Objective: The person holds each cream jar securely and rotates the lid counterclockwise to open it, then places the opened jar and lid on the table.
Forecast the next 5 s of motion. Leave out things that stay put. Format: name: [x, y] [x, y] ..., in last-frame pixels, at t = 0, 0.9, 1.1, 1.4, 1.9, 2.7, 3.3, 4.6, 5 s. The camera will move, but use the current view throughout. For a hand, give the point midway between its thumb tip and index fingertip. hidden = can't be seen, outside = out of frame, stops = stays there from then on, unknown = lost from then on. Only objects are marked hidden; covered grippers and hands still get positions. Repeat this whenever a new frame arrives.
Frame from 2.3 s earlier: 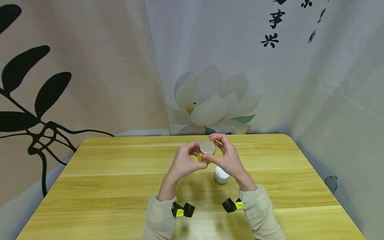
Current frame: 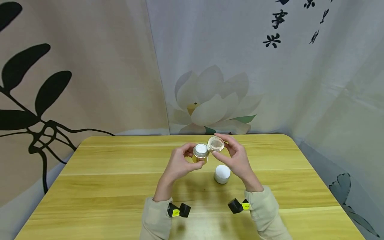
gold cream jar: [200, 154] [198, 154] [198, 154] [198, 154] [197, 154] [197, 154] [195, 154] [179, 166] [177, 169]
gold jar lid: [216, 144] [241, 153] [243, 157] [246, 157] [247, 161] [250, 177] [250, 186] [249, 190] [249, 190]
left hand: [199, 156] [196, 155] [196, 155] [196, 156] [195, 155] [195, 156] [193, 156] [177, 168] [175, 171]
right hand: [211, 144] [237, 152] [240, 157] [241, 158] [242, 161] [242, 176] [243, 185] [241, 189] [241, 189]

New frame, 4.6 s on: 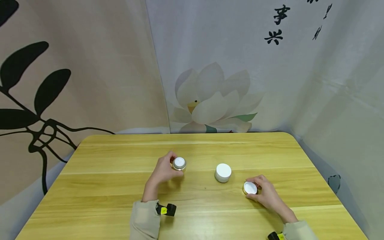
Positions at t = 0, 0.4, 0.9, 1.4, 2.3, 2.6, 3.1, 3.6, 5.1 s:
gold cream jar: [179, 165] [177, 168] [176, 171] stops
white cream jar: [223, 175] [223, 175] [223, 175] [223, 175] [223, 175] [223, 175] [223, 175] [223, 175] [214, 156]
white jar lid: [223, 170] [223, 170] [223, 170] [223, 170] [223, 170] [223, 170] [224, 170] [223, 170] [215, 150]
left hand: [177, 167] [175, 170] [175, 173] [175, 174] [191, 162] [209, 168] [219, 173] [220, 173] [211, 154]
right hand: [242, 188] [242, 188] [242, 188] [242, 188] [242, 188] [242, 189] [242, 188] [242, 188] [241, 177]

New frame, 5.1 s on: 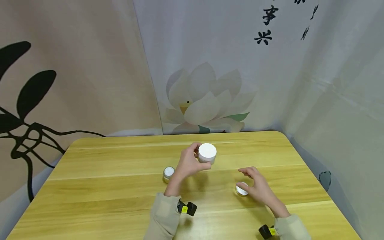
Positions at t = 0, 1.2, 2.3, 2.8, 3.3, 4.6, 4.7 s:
white cream jar: [206, 157] [202, 145] [202, 148] stops
white jar lid: [207, 151] [205, 137] [205, 140] stops
left hand: [203, 155] [201, 143] [201, 146] stops
right hand: [234, 177] [204, 140] [200, 143] stops

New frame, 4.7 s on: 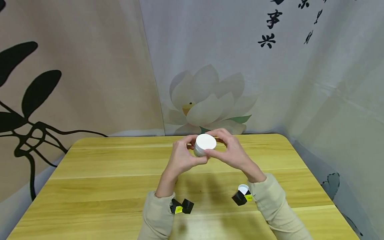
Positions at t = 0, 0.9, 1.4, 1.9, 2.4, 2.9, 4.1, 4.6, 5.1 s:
white jar lid: [206, 142] [206, 142] [207, 142] [206, 142] [215, 136] [225, 141] [235, 160] [230, 170] [225, 180]
right hand: [201, 144] [202, 145] [201, 144] [201, 143] [211, 136] [222, 141] [227, 159] [222, 169] [217, 180]

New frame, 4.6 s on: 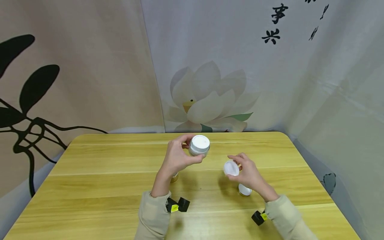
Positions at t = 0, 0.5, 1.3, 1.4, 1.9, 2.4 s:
white cream jar: [199, 146] [200, 146] [198, 146] [197, 148] [195, 159] [198, 172]
white jar lid: [231, 169] [225, 178] [225, 182] stops
left hand: [197, 147] [197, 147] [196, 148] [195, 149] [194, 161] [196, 173]
right hand: [224, 167] [218, 178] [218, 183] stops

